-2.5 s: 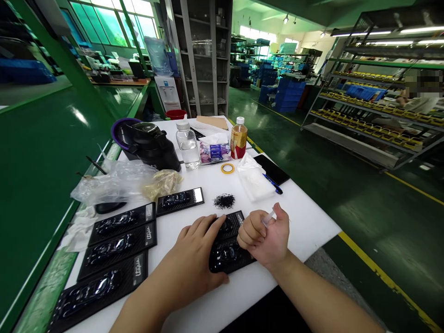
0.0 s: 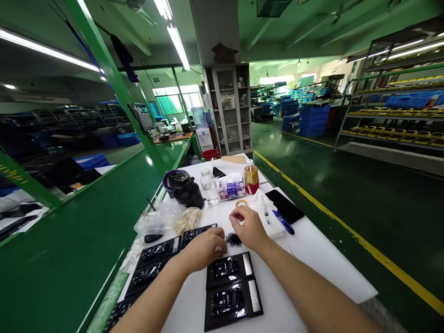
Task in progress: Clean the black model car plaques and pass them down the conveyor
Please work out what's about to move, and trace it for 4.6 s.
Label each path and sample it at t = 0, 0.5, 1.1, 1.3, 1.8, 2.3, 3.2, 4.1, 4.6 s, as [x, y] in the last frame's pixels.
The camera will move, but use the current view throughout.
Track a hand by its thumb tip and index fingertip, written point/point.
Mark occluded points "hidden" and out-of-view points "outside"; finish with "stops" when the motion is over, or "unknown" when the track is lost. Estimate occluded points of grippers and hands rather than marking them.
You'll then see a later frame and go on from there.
tiny black model part: hidden hidden [213, 238] [213, 239] [216, 240] [217, 237] [219, 241] stops
left hand: [219, 253]/[225, 258] [214, 230]/[211, 237] [208, 240]/[210, 231] [208, 239]/[209, 231] [211, 240]/[213, 234] [214, 241]/[215, 233] [217, 239]/[217, 249] [218, 246]/[221, 244] [215, 244]/[219, 243]
right hand: [231, 218]/[229, 220] [223, 230]/[221, 233] [217, 236]/[216, 243] [217, 238]/[217, 244] [218, 240]/[218, 244] [221, 240]/[219, 243] [222, 245]/[220, 247] [223, 243]/[223, 244] [222, 242]/[223, 243]

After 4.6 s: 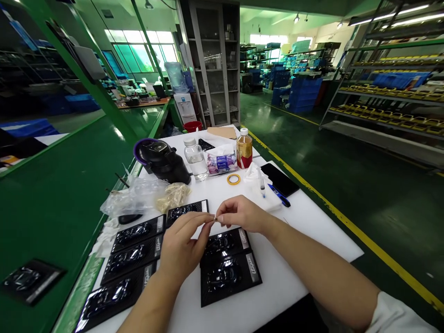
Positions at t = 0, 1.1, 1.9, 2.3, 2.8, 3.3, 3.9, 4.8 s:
black model car plaque: [230, 277] [221, 298] [202, 325] [203, 323] [199, 327] stops
tiny black model part: [215, 219] outside hidden hidden hidden hidden hidden hidden
left hand: [208, 222]/[214, 220] outside outside/[201, 327] outside/[199, 326] [192, 322]/[187, 300] [191, 322]/[186, 290] [186, 327]/[171, 294] [188, 325]/[177, 297]
right hand: [217, 219]/[217, 219] [253, 317]/[244, 296] outside/[204, 325] outside/[202, 325] outside/[205, 325] outside/[203, 327] outside/[204, 328] outside/[203, 331]

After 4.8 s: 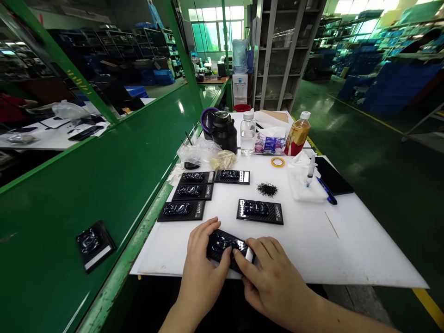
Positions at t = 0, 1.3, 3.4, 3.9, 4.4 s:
small clear syringe: [311, 170] [311, 170] [311, 170] [308, 160] [337, 143]
left hand: [223, 244]/[220, 224] [218, 245]/[224, 233] unknown
right hand: [248, 275]/[233, 254] [247, 276]/[233, 252] [309, 203]/[309, 172] [308, 162]/[305, 153] [325, 146]/[320, 137]

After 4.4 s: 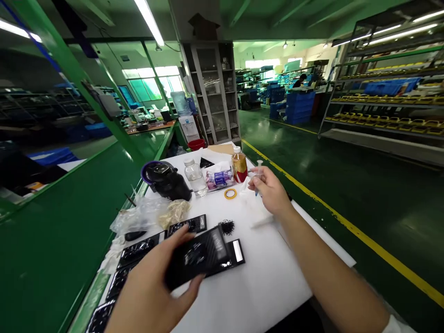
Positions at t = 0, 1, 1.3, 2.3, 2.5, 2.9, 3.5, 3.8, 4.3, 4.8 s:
small clear syringe: [258, 176] [247, 210] [248, 211] [230, 222] [241, 188] [248, 184] [253, 192] stops
black model car plaque: hidden [218, 246] [218, 247] [219, 250] [215, 244] [228, 298] [226, 287] stops
right hand: [251, 181]/[247, 174] [253, 190]/[246, 224] [250, 192]/[245, 224] [226, 212]/[228, 236] [229, 197]/[235, 206] [243, 186]/[249, 183] [224, 223]/[223, 223] [228, 225]/[225, 229] [231, 223]/[226, 220] [220, 221]/[215, 218]

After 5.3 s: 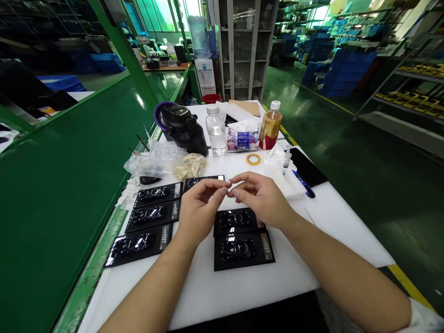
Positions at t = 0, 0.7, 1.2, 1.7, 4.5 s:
black model car plaque: [239, 220] [239, 220] [239, 220] [239, 220] [279, 234]
tiny black model part: [228, 191] [233, 194] [232, 196] [233, 196] [231, 297]
left hand: [227, 190]/[228, 190] [231, 196]/[233, 195] [232, 197]/[230, 202] [236, 196]/[231, 203] [224, 286]/[233, 293]
right hand: [233, 191]/[230, 185] [235, 196]/[233, 199] [237, 199]/[234, 204] [235, 198]/[235, 202] [299, 254]/[297, 222]

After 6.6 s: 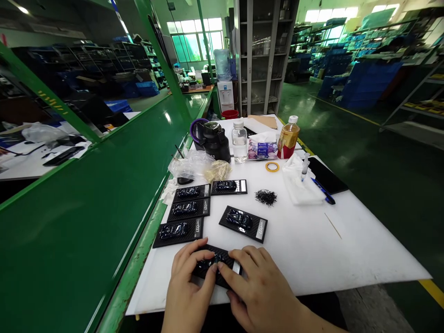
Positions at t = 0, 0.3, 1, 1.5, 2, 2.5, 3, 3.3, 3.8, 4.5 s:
left hand: [212, 261]/[211, 256] [212, 259]/[208, 248] [210, 258]/[198, 238] [210, 276]/[217, 268] [208, 275]/[214, 271] [188, 264]/[194, 257] [194, 269]/[204, 248] [205, 258]/[210, 244] [212, 257]/[209, 241] [213, 258]/[205, 241]

